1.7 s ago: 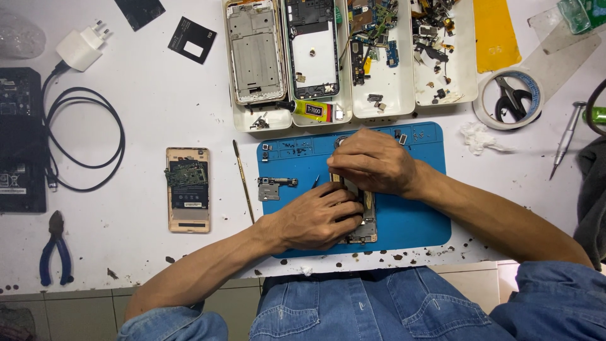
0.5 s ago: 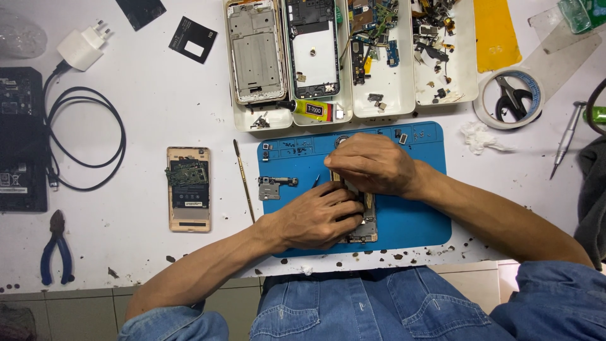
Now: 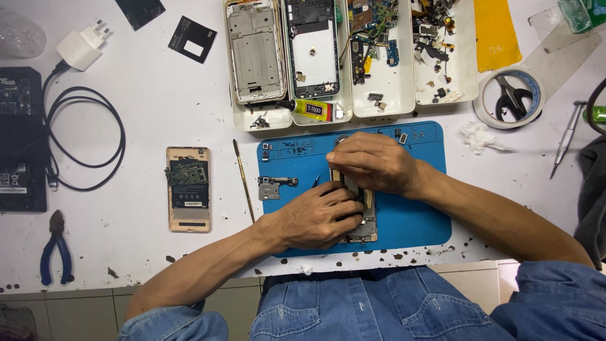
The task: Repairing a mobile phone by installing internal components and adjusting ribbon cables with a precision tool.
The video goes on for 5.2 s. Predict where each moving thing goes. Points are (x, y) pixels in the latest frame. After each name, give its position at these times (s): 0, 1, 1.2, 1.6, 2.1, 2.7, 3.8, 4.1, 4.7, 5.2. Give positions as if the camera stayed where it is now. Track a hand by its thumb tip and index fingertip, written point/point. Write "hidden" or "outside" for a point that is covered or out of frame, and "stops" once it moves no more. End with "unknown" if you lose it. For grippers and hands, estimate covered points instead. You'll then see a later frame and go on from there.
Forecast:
left hand: (353, 224)/(357, 221) (353, 225)/(358, 221) (351, 224)/(358, 221) (353, 224)/(357, 221) (352, 225)/(357, 221) (329, 174)/(333, 161) (328, 161)/(327, 146) (306, 150)/(310, 145) (333, 195)/(342, 196) (376, 265)/(369, 264)
right hand: (333, 159)/(325, 158) (331, 160)/(324, 157) (331, 159)/(325, 157) (335, 159)/(326, 159) (334, 161)/(326, 159) (335, 161)/(334, 161) (332, 160)/(333, 159) (334, 156)/(335, 152) (333, 158)/(332, 152) (332, 158)/(338, 148)

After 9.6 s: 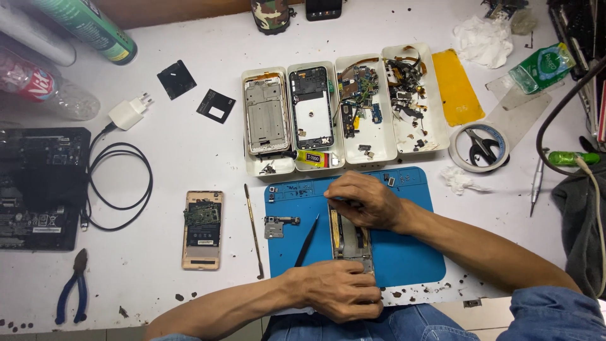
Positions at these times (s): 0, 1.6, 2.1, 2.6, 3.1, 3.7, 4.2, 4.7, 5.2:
black tweezers: (305, 247) (305, 247) (305, 247) (305, 247) (306, 240) (290, 221) (283, 200) (293, 204) (294, 205)

